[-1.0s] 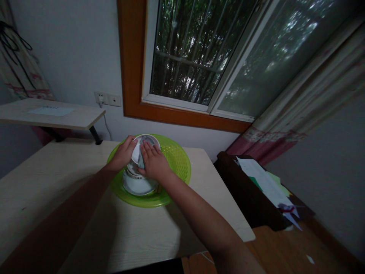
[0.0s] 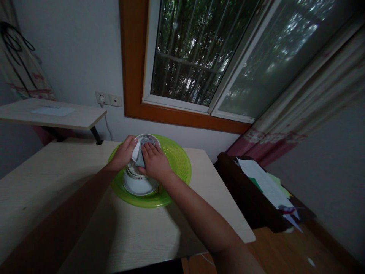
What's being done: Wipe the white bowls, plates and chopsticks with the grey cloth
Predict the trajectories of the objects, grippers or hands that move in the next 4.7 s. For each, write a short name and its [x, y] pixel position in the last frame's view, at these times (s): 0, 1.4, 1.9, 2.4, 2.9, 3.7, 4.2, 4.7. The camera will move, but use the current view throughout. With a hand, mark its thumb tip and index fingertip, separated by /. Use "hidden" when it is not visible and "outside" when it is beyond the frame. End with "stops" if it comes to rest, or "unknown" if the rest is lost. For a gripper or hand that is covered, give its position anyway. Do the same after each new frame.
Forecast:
grey cloth: [144, 151] [147, 150] [143, 154] [144, 150] [144, 156] [146, 152] [140, 160] [151, 153]
right hand: [138, 167]/[143, 146] [139, 161]/[146, 159] [136, 166]/[143, 163] [131, 170]/[136, 149] [133, 170]/[145, 163] [144, 168]/[146, 150] [137, 174]/[134, 153] [155, 164]/[149, 157]

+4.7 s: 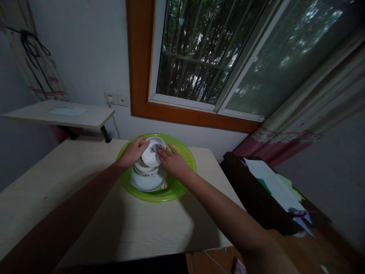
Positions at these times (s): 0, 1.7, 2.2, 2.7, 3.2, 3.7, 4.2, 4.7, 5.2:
small white bowl: [153, 151] [154, 142] [152, 145] [151, 144] [152, 145] [145, 155] [155, 144] [152, 146] [152, 143]
grey cloth: [157, 151] [146, 159] [156, 147] [147, 161] [155, 148] [152, 156] [147, 156] [157, 147] [143, 165]
left hand: [149, 142]/[149, 142] [147, 136]/[148, 130] [147, 137]/[149, 131] [146, 137]/[146, 130] [146, 137]/[146, 132] [153, 147]/[155, 145] [151, 136]/[152, 133] [148, 136]/[148, 134] [146, 136]/[146, 134]
right hand: [161, 162]/[155, 155] [145, 164]/[141, 147] [157, 159]/[154, 152] [149, 164]/[140, 153] [156, 158]/[154, 156] [156, 164]/[153, 163] [146, 164]/[142, 148] [158, 160]/[155, 150] [145, 160]/[139, 147]

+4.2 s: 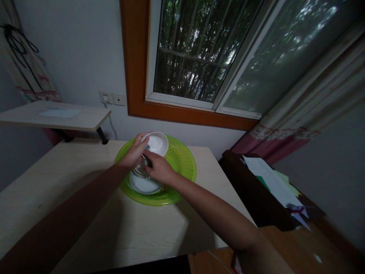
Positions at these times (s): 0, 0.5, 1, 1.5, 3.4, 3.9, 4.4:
small white bowl: [155, 145] [151, 147] [151, 144] [151, 146] [151, 145] [148, 146] [147, 146]
grey cloth: [146, 158] [156, 148] [142, 167] hidden [144, 160] [148, 150] [151, 145]
left hand: [149, 137]/[150, 134] [147, 137]/[147, 135] [144, 137]/[145, 135] [145, 138]/[145, 137] [143, 138]/[143, 137] [139, 137]/[140, 135] [139, 137]/[140, 135]
right hand: [145, 166]/[141, 150] [158, 161]/[154, 152] [144, 163]/[138, 149] unknown

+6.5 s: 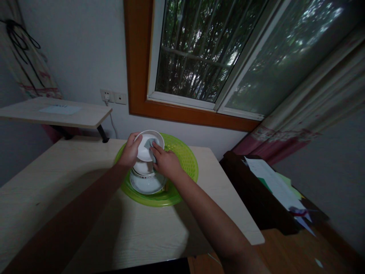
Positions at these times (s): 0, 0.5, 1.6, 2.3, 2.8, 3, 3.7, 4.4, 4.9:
grey cloth: [151, 146] [150, 152] [149, 148] [151, 148] [151, 145] [150, 146] [147, 153] [152, 143] [145, 154]
right hand: [155, 163]/[151, 148] [154, 164]/[149, 154] [149, 167]/[145, 150] [150, 163]/[149, 148] [153, 165]/[148, 148] [152, 167]/[145, 149] [153, 166]/[144, 155] [157, 159]/[153, 143] [151, 168]/[142, 153]

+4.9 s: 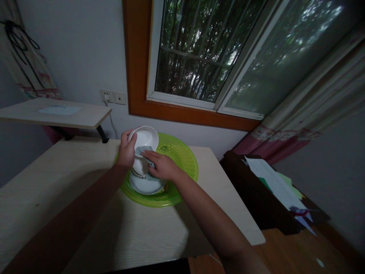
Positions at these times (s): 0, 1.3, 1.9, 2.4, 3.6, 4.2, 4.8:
grey cloth: [145, 155] [145, 154] [149, 148] [149, 148] [145, 152] [153, 143] [147, 150]
right hand: [150, 168]/[141, 153] [149, 168]/[140, 152] [152, 165]/[145, 151] [151, 167]/[142, 152] [147, 169]/[140, 153] [156, 159]/[151, 146] [148, 168]/[142, 152]

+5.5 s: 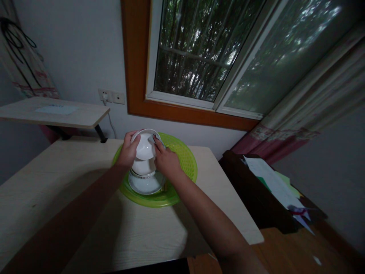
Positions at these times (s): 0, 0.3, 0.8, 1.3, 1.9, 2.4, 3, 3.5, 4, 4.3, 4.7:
grey cloth: [154, 142] [150, 145] [142, 156] [143, 152] [151, 144] [144, 157] [153, 142] [148, 164] [148, 152] [151, 143] [148, 152]
right hand: [158, 156]/[152, 143] [153, 162]/[148, 149] [144, 170]/[136, 155] [144, 167]/[138, 152] [154, 159]/[151, 146] [148, 167]/[141, 152] [158, 158]/[152, 142] [147, 165]/[141, 148] [151, 164]/[146, 146] [155, 160]/[150, 143] [150, 159]/[144, 149]

